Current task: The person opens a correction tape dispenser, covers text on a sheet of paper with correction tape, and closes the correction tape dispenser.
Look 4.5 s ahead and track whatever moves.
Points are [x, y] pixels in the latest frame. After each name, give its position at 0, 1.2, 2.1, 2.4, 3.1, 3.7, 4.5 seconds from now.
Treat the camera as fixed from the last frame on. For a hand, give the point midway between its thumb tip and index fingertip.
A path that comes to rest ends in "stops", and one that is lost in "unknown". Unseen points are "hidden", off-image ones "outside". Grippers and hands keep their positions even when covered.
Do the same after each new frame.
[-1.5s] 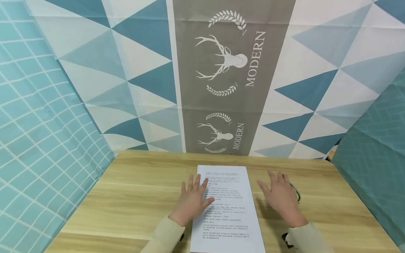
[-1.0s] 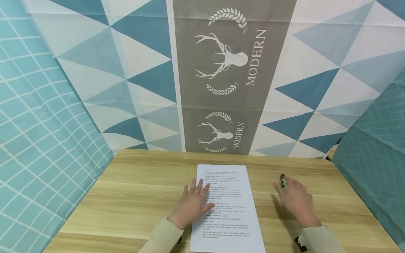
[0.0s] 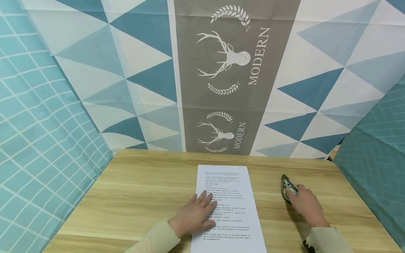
green and black correction tape dispenser: [289, 189] [287, 187] [287, 186] [287, 185] [285, 186] [274, 185] [254, 195]
small dark dispenser cap: [284, 178] [284, 177] [281, 174] [278, 174] [272, 175] [257, 180] [236, 196]
right hand: [291, 188] [291, 195] [288, 189] [287, 187] [284, 187] [270, 187] [249, 199]

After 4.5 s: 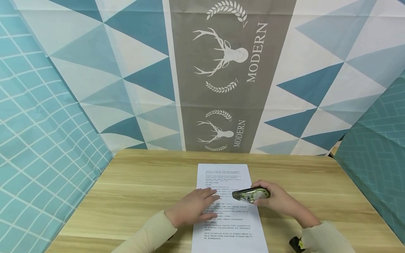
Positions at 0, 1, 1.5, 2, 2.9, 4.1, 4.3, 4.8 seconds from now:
green and black correction tape dispenser: [252, 195] [236, 203] [234, 205] [234, 205] [239, 202] [249, 198] stops
small dark dispenser cap: [236, 195] [219, 206] [217, 207] [216, 208] [214, 204] [203, 198] [198, 196] [184, 192]
left hand: [215, 208] [220, 209] [220, 213] [217, 214] [214, 210] [203, 203] [198, 201] [183, 196]
right hand: [249, 198] [232, 206] [231, 209] [230, 210] [235, 205] [245, 201] stops

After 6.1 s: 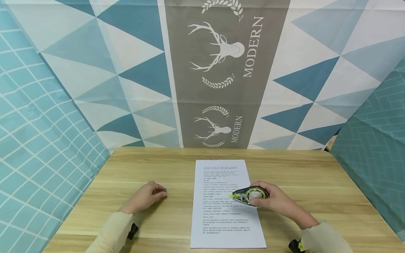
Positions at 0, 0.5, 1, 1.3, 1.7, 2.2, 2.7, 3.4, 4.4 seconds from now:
green and black correction tape dispenser: [250, 195] [250, 196] [251, 198] [250, 197] [251, 197] [252, 198] [252, 197] [251, 196] [247, 184]
left hand: [161, 194] [161, 194] [161, 195] [162, 191] [175, 187] [198, 200] [205, 214] [206, 217] unknown
right hand: [246, 198] [246, 199] [246, 199] [247, 199] [247, 199] [247, 199] [247, 198] [247, 197] [242, 182]

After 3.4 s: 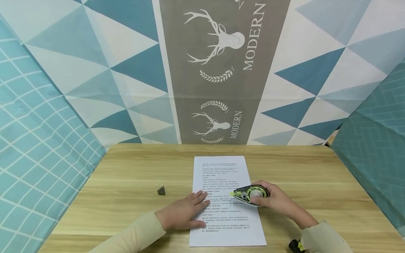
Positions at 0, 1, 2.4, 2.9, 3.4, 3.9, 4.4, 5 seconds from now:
green and black correction tape dispenser: [251, 195] [247, 182] [237, 180] [236, 180] [234, 179] [237, 179] [242, 179] [250, 179]
right hand: [247, 195] [242, 180] [230, 181] [228, 182] [228, 182] [230, 182] [236, 182] [245, 181]

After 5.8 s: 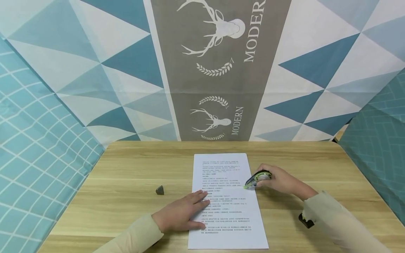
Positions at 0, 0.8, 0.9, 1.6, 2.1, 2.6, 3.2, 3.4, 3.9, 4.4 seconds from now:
green and black correction tape dispenser: [258, 180] [264, 182] [265, 181] [262, 189] [250, 212] [241, 220] [237, 221] [235, 221] [233, 221] [240, 221]
left hand: [204, 216] [204, 217] [204, 217] [205, 225] [206, 231] unknown
right hand: [254, 182] [259, 182] [260, 182] [257, 190] [244, 214] [233, 223] [228, 225] [228, 225] [227, 225] [234, 224]

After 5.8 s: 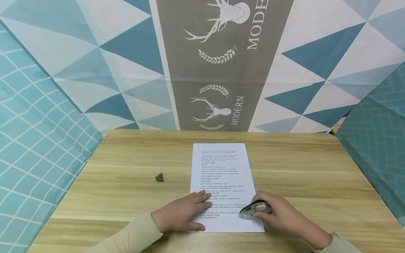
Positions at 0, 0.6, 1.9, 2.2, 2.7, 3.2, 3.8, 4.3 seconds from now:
green and black correction tape dispenser: [255, 209] [260, 210] [257, 198] [256, 197] stops
small dark dispenser cap: [159, 178] [159, 178] [159, 178] [159, 178] [159, 178] [158, 179] [159, 179] [168, 179]
right hand: [250, 213] [254, 213] [253, 196] [253, 194] [252, 193] [252, 192] stops

